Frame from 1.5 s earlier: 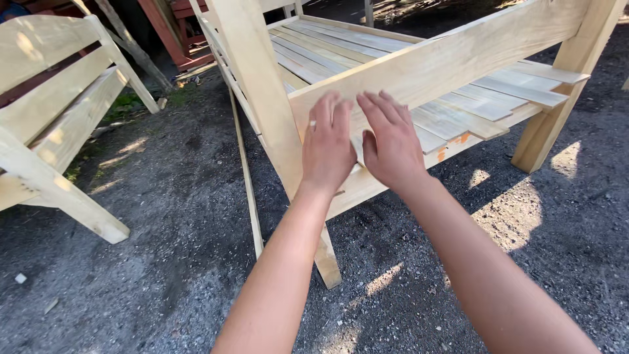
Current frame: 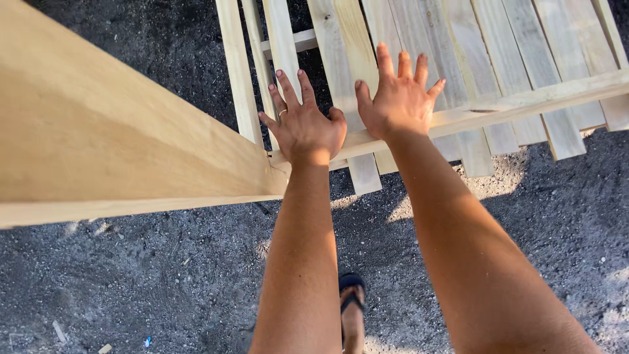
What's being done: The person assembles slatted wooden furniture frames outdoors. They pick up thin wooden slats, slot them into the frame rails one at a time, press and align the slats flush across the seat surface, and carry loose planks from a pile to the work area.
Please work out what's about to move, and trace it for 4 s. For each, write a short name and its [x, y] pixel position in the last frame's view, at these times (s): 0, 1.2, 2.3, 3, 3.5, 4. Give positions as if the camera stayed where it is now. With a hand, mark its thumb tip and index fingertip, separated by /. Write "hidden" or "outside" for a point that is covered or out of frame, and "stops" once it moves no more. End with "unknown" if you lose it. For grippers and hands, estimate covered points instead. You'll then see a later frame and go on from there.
whitish wooden slat with yellow edge: [282, 44] [282, 44] [267, 1] outside [254, 5] [254, 5]
grey wooden slat with dark knot: [336, 64] [336, 64] [336, 64] [336, 64] [335, 55] [326, 79]
left hand: [330, 115]/[297, 72] [313, 135]/[287, 116] [299, 80]/[260, 79] [294, 68]/[268, 62] [322, 74]/[319, 85] [311, 97]/[307, 98]
right hand: [359, 90]/[382, 49] [348, 112]/[350, 85] [274, 26]/[272, 9] [282, 27]/[277, 8] [310, 39]/[310, 8] [302, 39]/[310, 20]

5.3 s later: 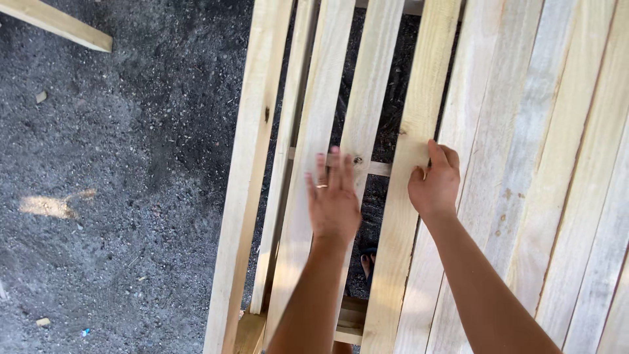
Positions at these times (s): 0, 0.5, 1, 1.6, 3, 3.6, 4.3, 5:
whitish wooden slat with yellow edge: [313, 152] [313, 152] [314, 158] [309, 171] stops
grey wooden slat with dark knot: [359, 152] [360, 163] [351, 162] [362, 167] [347, 179] stops
yellow wooden slat with small knot: [413, 157] [390, 159] [382, 163] [391, 170] [379, 186] stops
pinkish-white wooden slat: [458, 138] [458, 138] [458, 138] [458, 138] [458, 138] [439, 205] [428, 206] [419, 198]
left hand: [347, 192]/[346, 152] [392, 214]/[368, 175] [346, 204]/[329, 171] [359, 220]/[344, 178] [415, 244]/[408, 233] [386, 268]/[383, 271] [379, 265]/[376, 271] [390, 252]/[383, 214]
right hand: [419, 166]/[428, 139] [399, 177]/[413, 150] [378, 189]/[397, 163] [387, 196]/[409, 165] [444, 222]/[451, 204] [401, 218]/[435, 189] [397, 225]/[428, 189] [401, 226]/[427, 188]

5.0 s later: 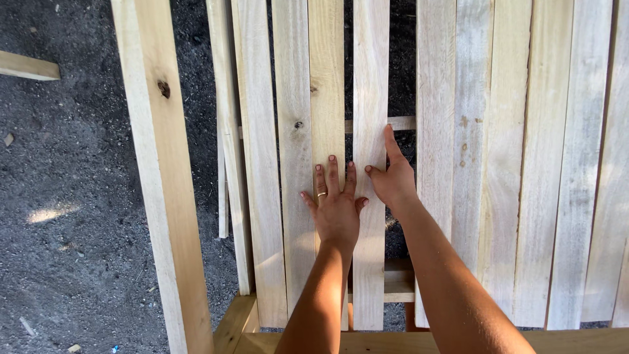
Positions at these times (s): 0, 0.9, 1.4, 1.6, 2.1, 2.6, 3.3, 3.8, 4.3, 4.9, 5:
grey-brown wooden slat: [435, 130] [397, 129] [400, 131] [396, 129] [382, 135] stops
blue-grey wooden slat with brown spots: [470, 130] [470, 130] [466, 129] [445, 126] [442, 127] [426, 130] [413, 133] stops
cream wooden slat: [506, 131] [506, 131] [506, 131] [506, 131] [506, 131] [504, 129] [479, 124] [472, 125] [468, 133] stops
yellowish wooden slat: [545, 132] [545, 132] [545, 132] [545, 132] [545, 132] [545, 132] [545, 132] [545, 132] [540, 128] [523, 130] [523, 130]
bluish-white wooden slat: [585, 133] [585, 133] [585, 133] [585, 133] [585, 133] [585, 133] [585, 133] [585, 133] [585, 133] [568, 126] [565, 128]
left hand: [365, 200]/[352, 164] [399, 196]/[388, 168] [404, 193]/[395, 170] [394, 188]/[390, 165] [455, 206]/[459, 191] [441, 219]/[437, 201] [444, 202]/[430, 161] [455, 213]/[441, 160] [458, 214]/[454, 164] [455, 215]/[452, 170] [455, 217]/[452, 172]
right hand: [371, 172]/[390, 127] [435, 179]/[457, 154] [437, 193]/[478, 160] [419, 193]/[455, 163] [468, 199]/[503, 173] [460, 208]/[466, 183] [457, 196]/[479, 174] [499, 192]/[531, 164] [484, 210]/[513, 167] [510, 192]/[562, 171] [512, 193]/[570, 175]

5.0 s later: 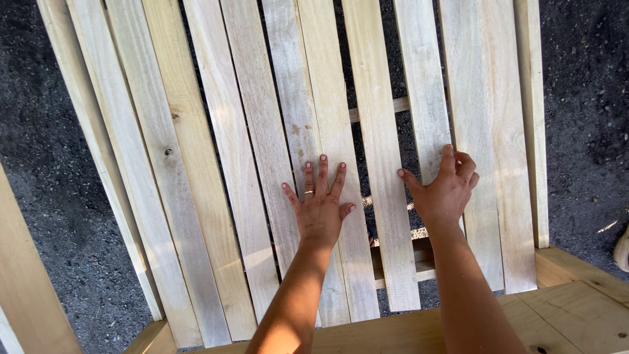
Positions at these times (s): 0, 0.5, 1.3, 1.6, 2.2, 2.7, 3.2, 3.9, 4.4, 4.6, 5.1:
bluish-white wooden slat: [429, 108] [408, 110] [407, 118] [407, 118] [407, 118] [407, 118] [407, 118] [407, 118] hidden hidden hidden
pale grey-green wooden slat: [470, 102] [470, 102] [436, 107] [448, 113] [448, 113] [448, 113] [448, 113] [448, 113] hidden hidden hidden
pinkish-tan wooden slat: [505, 98] [505, 98] [481, 100] [470, 94] [489, 113] [489, 113] [489, 113] [489, 113] hidden hidden hidden
left hand: [354, 207]/[343, 165] [403, 206]/[421, 157] [436, 214]/[440, 174] [434, 207]/[430, 162] [343, 224]/[331, 186] [275, 302]/[230, 283] outside unknown
right hand: [404, 175]/[450, 150] [427, 173]/[477, 150] [467, 182]/[501, 155] [478, 170]/[493, 149] [354, 203]/[360, 156] [320, 285]/[318, 260] outside unknown

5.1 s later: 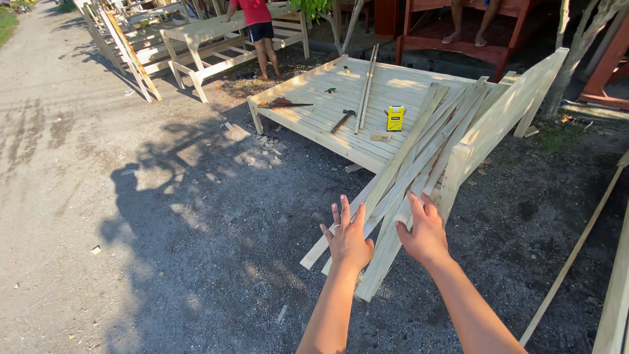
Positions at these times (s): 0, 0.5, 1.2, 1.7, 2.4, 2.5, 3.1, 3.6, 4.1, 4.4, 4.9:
long pale yellow plank: [393, 167] [393, 167] [393, 167] [365, 227] [391, 226] [392, 238] [384, 303] [377, 323] outside outside outside
left hand: [368, 245]/[360, 204] [361, 207]/[368, 179] [355, 216]/[365, 199] [351, 257]/[347, 244] [368, 279]/[374, 279] [368, 275]/[376, 277] [394, 269]/[395, 275] [373, 315]/[381, 322] [388, 310]/[393, 322] outside outside
right hand: [398, 226]/[412, 193] [387, 205]/[405, 180] [396, 209]/[410, 191] [361, 240]/[376, 233] [377, 240]/[401, 240] [376, 256]/[402, 256] [372, 287]/[418, 304] [366, 307]/[386, 299] outside outside outside

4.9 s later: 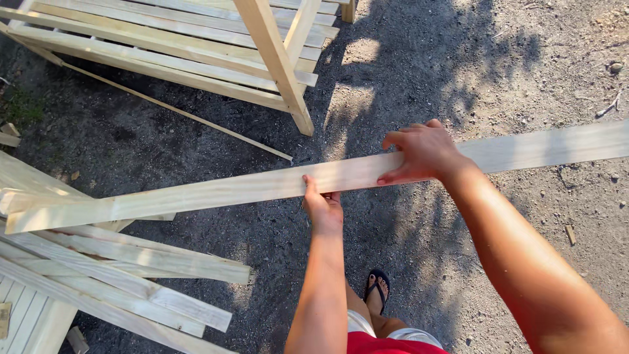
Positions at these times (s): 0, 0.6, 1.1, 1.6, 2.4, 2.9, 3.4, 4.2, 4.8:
long pale yellow plank: [383, 169] [421, 113] [507, 87] [547, 28] outside outside outside [344, 16] outside
left hand: [303, 173]/[314, 167] [308, 123]/[326, 118] [433, 90]/[437, 98] [498, 45]/[517, 43] outside outside outside/[346, 7] [341, 15]/[339, 27] [365, 27]/[365, 35]
right hand: [383, 188]/[386, 150] [468, 130]/[446, 97] [523, 109]/[494, 71] [539, 56]/[504, 28] outside [509, 18]/outside [396, 13]/outside [389, 21]/[392, 28] outside

